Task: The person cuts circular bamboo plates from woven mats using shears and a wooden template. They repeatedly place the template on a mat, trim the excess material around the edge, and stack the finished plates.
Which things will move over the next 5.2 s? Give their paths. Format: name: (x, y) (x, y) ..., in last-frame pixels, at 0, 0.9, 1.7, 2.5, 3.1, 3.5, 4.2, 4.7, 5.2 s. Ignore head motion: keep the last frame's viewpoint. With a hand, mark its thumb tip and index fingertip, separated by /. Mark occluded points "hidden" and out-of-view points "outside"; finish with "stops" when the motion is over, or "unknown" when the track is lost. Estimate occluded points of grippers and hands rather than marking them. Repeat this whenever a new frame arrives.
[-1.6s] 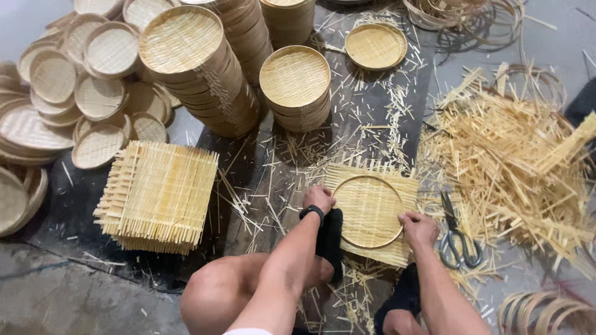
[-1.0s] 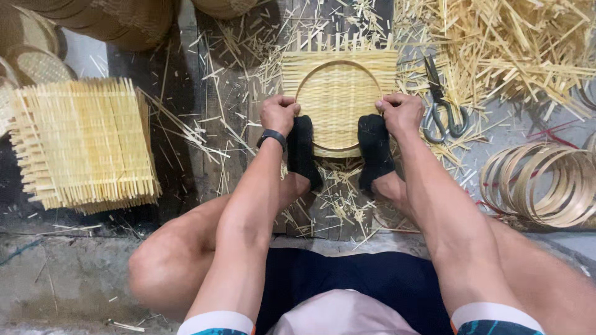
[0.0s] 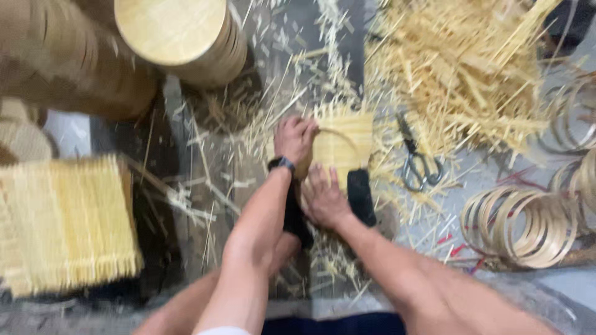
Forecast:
thin bamboo hoop: (332, 160) (323, 172) (322, 178) (318, 185) (318, 186) (315, 188) (316, 192) (321, 197) (318, 209)
woven bamboo mat: (335, 163) (323, 170) (322, 176) (316, 184) (318, 186) (314, 187) (315, 191) (321, 199) (318, 207)
round wooden template with handle: hidden hidden hidden hidden hidden hidden hidden (322, 189) (319, 208)
left hand: (316, 126)/(313, 124) (317, 130)/(313, 130) (318, 129)/(309, 138) (282, 164)/(282, 170) (277, 170)/(278, 172) (278, 169)/(281, 175) (292, 187)/(284, 180) (338, 222)/(338, 214) (275, 208)/(273, 204)
right hand: (303, 203)/(305, 182) (327, 137)/(327, 130) (344, 137)/(342, 146) (282, 148)/(298, 151) (274, 163)/(285, 156) (271, 162)/(283, 152) (331, 176)/(331, 157) (418, 193)/(420, 187) (324, 243)/(315, 197)

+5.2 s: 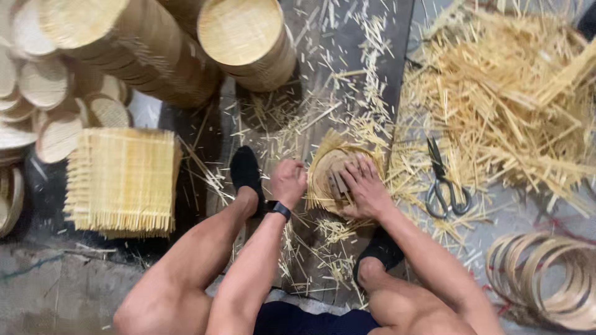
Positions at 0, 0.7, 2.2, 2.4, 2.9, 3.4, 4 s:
thin bamboo hoop: (342, 179) (341, 169) (362, 165) (360, 162) (363, 158) (356, 163) (357, 164)
woven bamboo mat: (342, 177) (342, 167) (362, 163) (360, 161) (363, 157) (357, 161) (357, 163)
round wooden template with handle: (343, 179) (340, 169) (361, 166) (359, 165) (362, 160) (357, 163) (358, 165)
large metal shears: (442, 181) (442, 181) (442, 158) (435, 167) (434, 204) (404, 165) (402, 169)
left hand: (303, 170)/(302, 166) (308, 155)/(302, 151) (364, 189)/(346, 155) (362, 189)/(347, 151) (363, 185)/(346, 143) (358, 187)/(346, 149) (378, 167)/(347, 145)
right hand: (341, 211)/(342, 167) (331, 179)/(354, 148) (431, 175)/(443, 172) (429, 198)/(445, 186) (415, 229)/(420, 221) (403, 183)/(422, 175) (408, 182)/(420, 178)

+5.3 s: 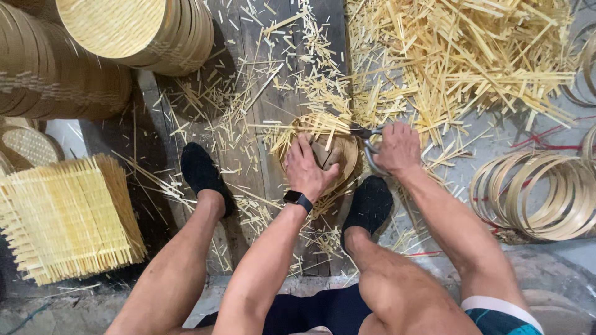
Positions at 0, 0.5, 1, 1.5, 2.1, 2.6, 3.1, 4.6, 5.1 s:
large metal shears: (365, 136) (375, 139) (381, 145) (386, 138) (381, 147) (372, 134) (370, 134) (359, 131) (353, 133)
left hand: (335, 165)/(301, 130) (334, 168)/(304, 131) (333, 168)/(305, 130) (328, 179)/(314, 133) (329, 166)/(291, 136) (319, 172)/(301, 132) (313, 176)/(311, 131) (325, 178)/(313, 131) (320, 186)/(323, 138)
right hand: (379, 143)/(390, 136) (377, 153)/(398, 134) (381, 154)/(398, 152) (391, 142)/(400, 134) (381, 150)/(392, 129) (380, 147)/(389, 125) (372, 139)/(385, 126) (368, 135)/(385, 126) (366, 143)/(383, 128)

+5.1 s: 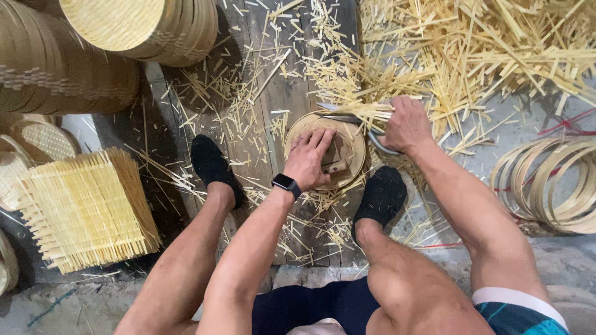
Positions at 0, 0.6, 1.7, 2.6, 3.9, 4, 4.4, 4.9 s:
thin bamboo hoop: (325, 151) (333, 163) (340, 164) (343, 149) (341, 128) (342, 128) (339, 118) (361, 113)
woven bamboo mat: (325, 151) (333, 163) (340, 164) (343, 149) (341, 128) (342, 128) (339, 118) (361, 113)
round wooden template with handle: (327, 153) (333, 163) (340, 165) (343, 147) (340, 127) (341, 126) (343, 118) (370, 117)
large metal shears: (363, 122) (437, 115) (451, 91) stops
left hand: (330, 178)/(333, 129) (337, 149)/(324, 123) (312, 134)/(300, 141) (316, 159)/(320, 163) (331, 156)/(334, 162) (333, 154)/(335, 162) (313, 144)/(312, 148) (355, 108)/(351, 96)
right hand: (379, 135)/(396, 119) (424, 149)/(453, 129) (374, 158)/(378, 156) (377, 155)/(376, 156) (373, 144)/(372, 146) (373, 144)/(372, 147) (375, 136)/(389, 123) (357, 128)/(370, 114)

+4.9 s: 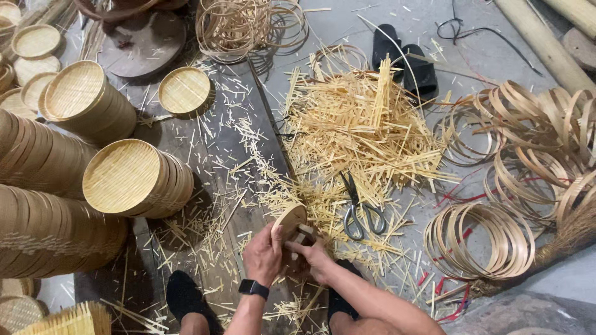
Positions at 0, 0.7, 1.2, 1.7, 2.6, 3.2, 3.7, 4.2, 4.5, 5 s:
thin bamboo hoop: (287, 233) (288, 232) (278, 247) (247, 272) hidden hidden hidden hidden hidden hidden
woven bamboo mat: (287, 233) (288, 232) (277, 240) (247, 272) hidden hidden hidden hidden hidden hidden
round wooden template with handle: (294, 234) (295, 233) (289, 252) (319, 248) (361, 264) outside (465, 327) hidden hidden hidden
left hand: (278, 228)/(277, 222) (273, 220)/(275, 219) (259, 228)/(264, 230) (216, 274)/(215, 276) (178, 325)/(175, 304) outside outside outside outside outside
right hand: (287, 244)/(298, 234) (286, 253)/(301, 236) (294, 260)/(293, 247) (332, 258)/(319, 249) (375, 275)/(360, 265) (389, 303)/(375, 288) (400, 307)/(389, 292) (213, 333)/(209, 319) (233, 331)/(228, 318) outside/(251, 328)

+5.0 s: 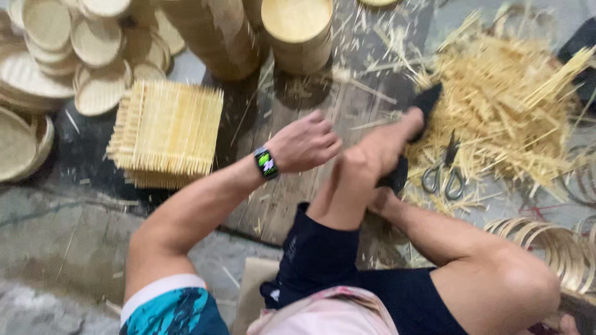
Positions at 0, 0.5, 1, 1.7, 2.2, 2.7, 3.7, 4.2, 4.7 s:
round wooden template with handle: hidden (540, 227) (382, 145) (396, 158) (375, 162) (375, 146) hidden hidden hidden
woven bamboo mat: (170, 128) (170, 128) (170, 128) (170, 128) (175, 130) (163, 117) (373, 161) (373, 156) (364, 157)
left hand: (326, 151)/(328, 146) (261, 133)/(254, 131) (229, 147)/(218, 139) (283, 139)/(284, 145) (229, 135)/(205, 119) (180, 105)/(182, 121) (343, 155)/(329, 140) (344, 147)/(332, 126) (333, 154)/(329, 154)
right hand: (366, 175)/(357, 172) (427, 176)/(418, 170) (393, 151)/(383, 149) (414, 175)/(410, 172) (384, 182)/(378, 185) (408, 174)/(399, 174) (404, 166)/(405, 164) (409, 168)/(425, 162) (399, 171)/(402, 168)

